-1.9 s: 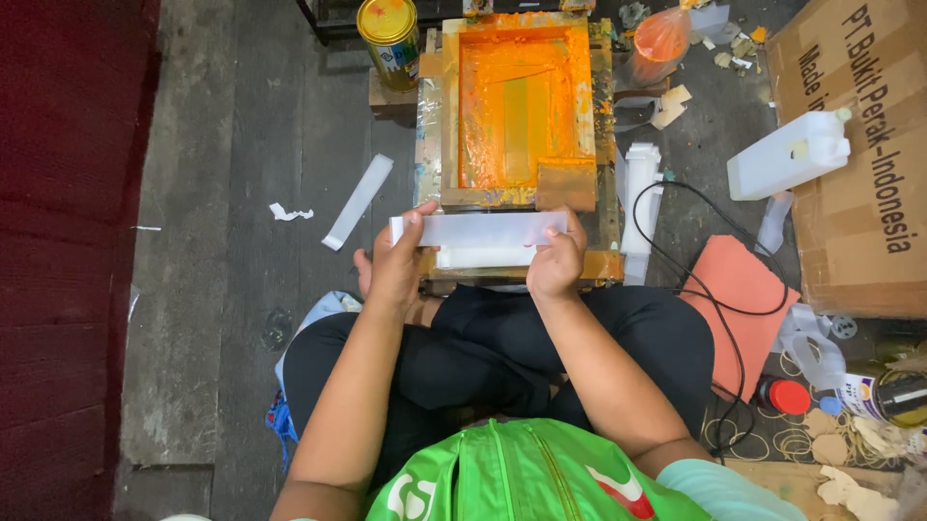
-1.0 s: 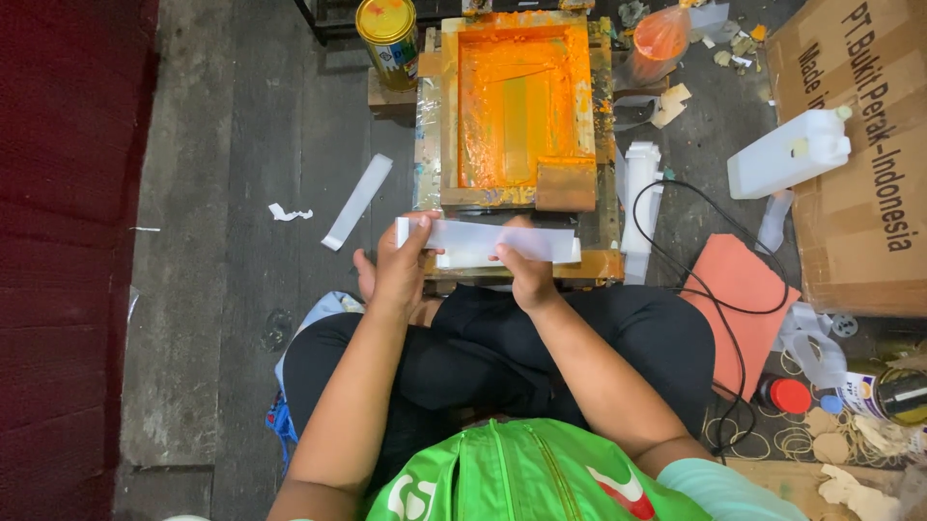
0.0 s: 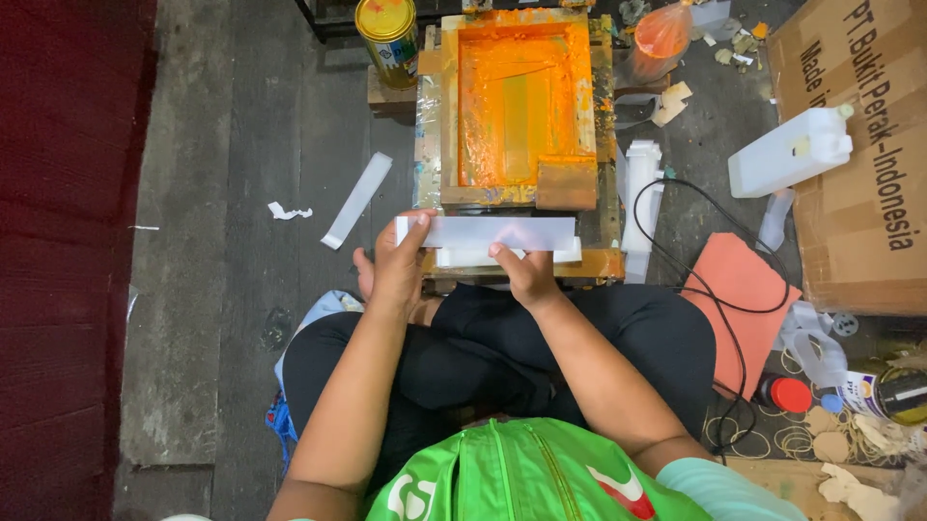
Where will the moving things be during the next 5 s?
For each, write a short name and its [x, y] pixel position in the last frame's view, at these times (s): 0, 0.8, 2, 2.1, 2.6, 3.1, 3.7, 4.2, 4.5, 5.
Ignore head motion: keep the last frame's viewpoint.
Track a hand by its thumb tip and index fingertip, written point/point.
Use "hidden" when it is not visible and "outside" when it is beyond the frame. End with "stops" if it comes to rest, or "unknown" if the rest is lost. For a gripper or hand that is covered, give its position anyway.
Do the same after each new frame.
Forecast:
translucent white plastic strip: [485, 233] [513, 215] [524, 207] [523, 207] [505, 216] [506, 225] [512, 228] [504, 224] stops
left hand: [430, 215]/[435, 212] [450, 227]/[451, 214] [495, 275]/[496, 266] [498, 279]/[500, 270] [503, 285]/[503, 284] [503, 283]/[502, 276] [502, 276]/[503, 272] [496, 272]/[497, 264] stops
right hand: [494, 246]/[493, 258] [522, 224]/[519, 233] [537, 203]/[537, 212] [534, 204]/[534, 212] [513, 207]/[514, 213] [519, 201]/[512, 206] [540, 200]/[530, 139] [544, 203]/[532, 150] [547, 197]/[528, 154] [547, 183]/[528, 155]

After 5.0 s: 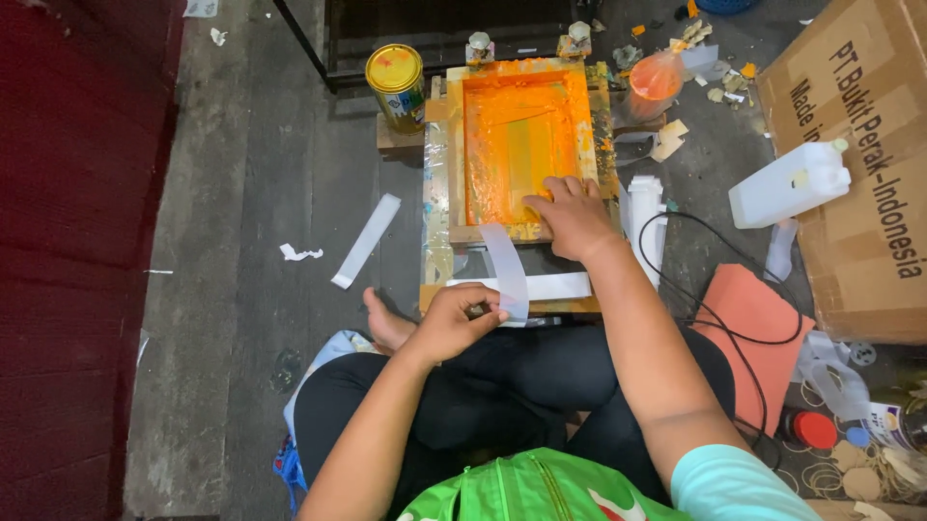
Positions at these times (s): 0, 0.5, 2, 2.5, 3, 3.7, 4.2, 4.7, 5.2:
translucent white plastic strip: [508, 269] [514, 278] [520, 206] [520, 196] [530, 197] [531, 198] [530, 199] [548, 195] [548, 195]
wooden screen-printing frame with orange ink: [521, 149] [522, 148] [520, 111] stops
wooden squeegee: [547, 216] [550, 213] [670, 78] [648, 59] [641, 80] [635, 82] [630, 87] [630, 88] [626, 95]
left hand: [503, 316]/[505, 312] [505, 326]/[505, 318] [488, 238]/[488, 226] [511, 265]/[507, 243] [535, 285]/[523, 251] [539, 287]/[527, 251] [540, 288]/[528, 253] [527, 253]/[532, 213] [503, 230]/[472, 188]
right hand: [549, 230]/[530, 204] [555, 229]/[531, 207] [552, 172]/[545, 150] [554, 169]/[544, 148] [556, 172]/[547, 150] [555, 172]/[546, 151] stops

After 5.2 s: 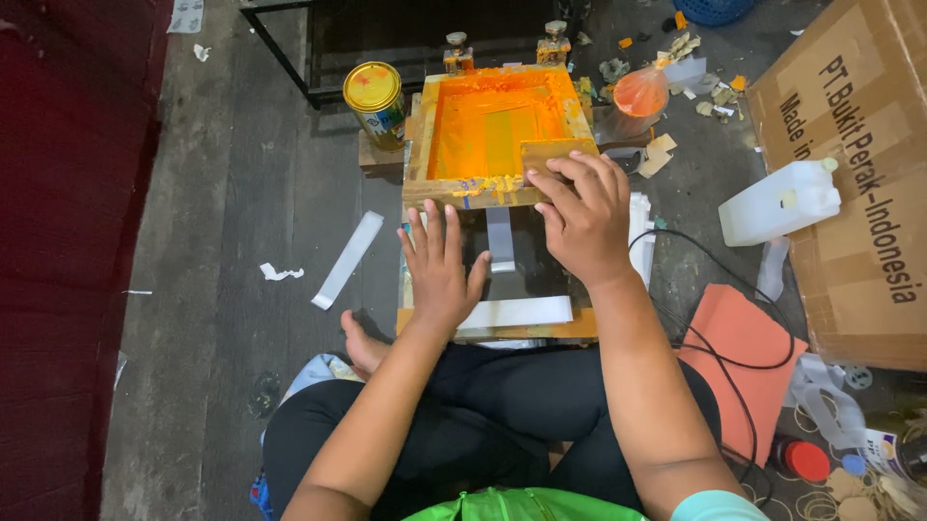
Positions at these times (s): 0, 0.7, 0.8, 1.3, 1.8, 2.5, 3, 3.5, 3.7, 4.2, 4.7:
wooden screen-printing frame with orange ink: [500, 133] [499, 135] [499, 136] [501, 137] [504, 145] [505, 158] [505, 166] stops
wooden squeegee: [553, 153] [553, 156] [552, 156] [551, 160] [549, 185] [545, 224] [542, 235] [542, 236] [542, 234] [543, 236] [544, 225]
left hand: [487, 250]/[453, 207] [479, 246]/[440, 204] [480, 247]/[440, 204] [476, 245]/[438, 203] [465, 241]/[443, 201] [470, 254]/[464, 216] [467, 266]/[467, 231] [466, 269]/[467, 236] [476, 266]/[448, 221] [484, 255]/[447, 214] [477, 261]/[449, 229]
right hand: [537, 199]/[526, 174] [536, 202]/[525, 175] [536, 202]/[525, 175] [536, 208]/[525, 178] [536, 227]/[525, 191] [540, 252]/[525, 204] [536, 265]/[519, 211] [535, 268]/[519, 213] [535, 263]/[521, 212] [540, 253]/[530, 221] [541, 237]/[530, 218]

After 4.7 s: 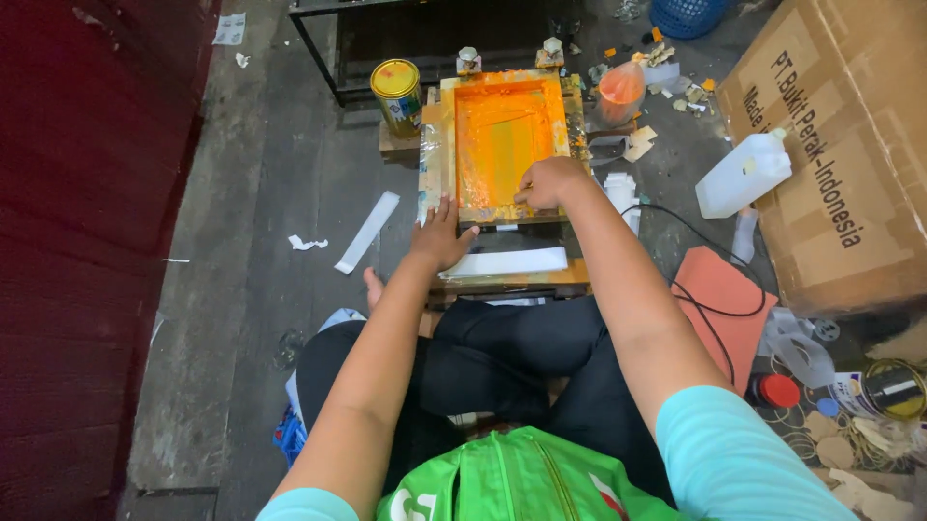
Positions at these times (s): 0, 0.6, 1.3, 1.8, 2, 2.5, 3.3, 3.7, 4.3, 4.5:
wooden squeegee: [537, 194] [515, 157] [512, 168] [514, 190] [510, 173] [506, 141] [508, 192] [505, 162] [500, 145] [500, 154]
left hand: [477, 225]/[452, 200] [471, 181]/[447, 161] [471, 193]/[448, 171] [476, 225]/[452, 200] [467, 206]/[450, 189] [468, 165]/[446, 146] [475, 231]/[452, 208] [474, 215]/[451, 194] [468, 184]/[447, 163] [469, 191]/[446, 164]
right hand: [535, 204]/[526, 190] [530, 162]/[524, 164] [517, 180]/[504, 159] [525, 191]/[510, 185] [524, 179]/[522, 181] [519, 152]/[505, 137] [521, 200]/[512, 199] [517, 170]/[515, 172] [515, 154]/[502, 140] [514, 166]/[502, 148]

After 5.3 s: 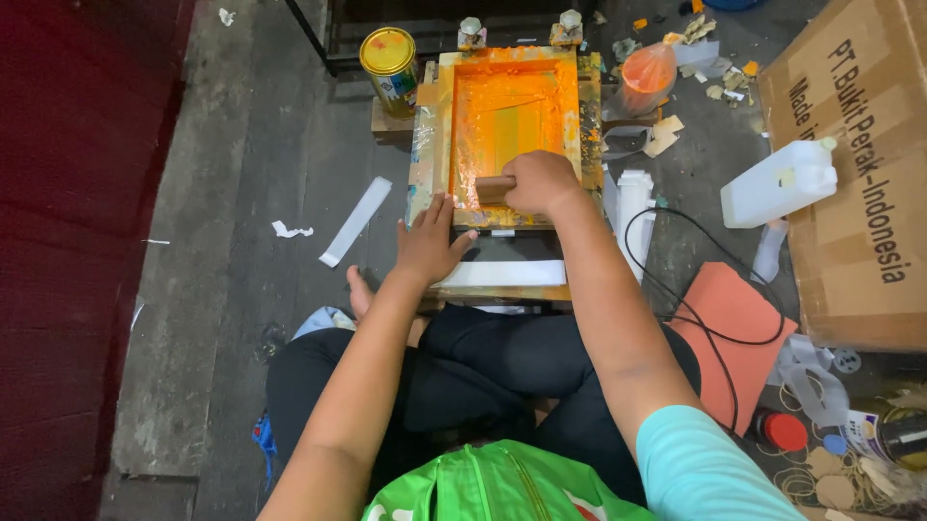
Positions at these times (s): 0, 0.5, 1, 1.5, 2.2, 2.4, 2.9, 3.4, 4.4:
wooden squeegee: [501, 188] [511, 139] [509, 154] [509, 194] [511, 136] [511, 132] [510, 154] [511, 193] [512, 142]
left hand: [474, 233]/[448, 200] [474, 175]/[445, 148] [473, 184]/[448, 154] [473, 241]/[447, 208] [472, 187]/[441, 161] [474, 178]/[443, 149] [474, 193]/[444, 161] [470, 232]/[445, 203] [471, 180]/[449, 155]
right hand: [523, 189]/[524, 196] [526, 148]/[515, 141] [527, 167]/[512, 149] [529, 196]/[517, 198] [526, 145]/[527, 152] [525, 140]/[512, 133] [522, 165]/[512, 149] [525, 189]/[524, 202] [528, 151]/[520, 157]

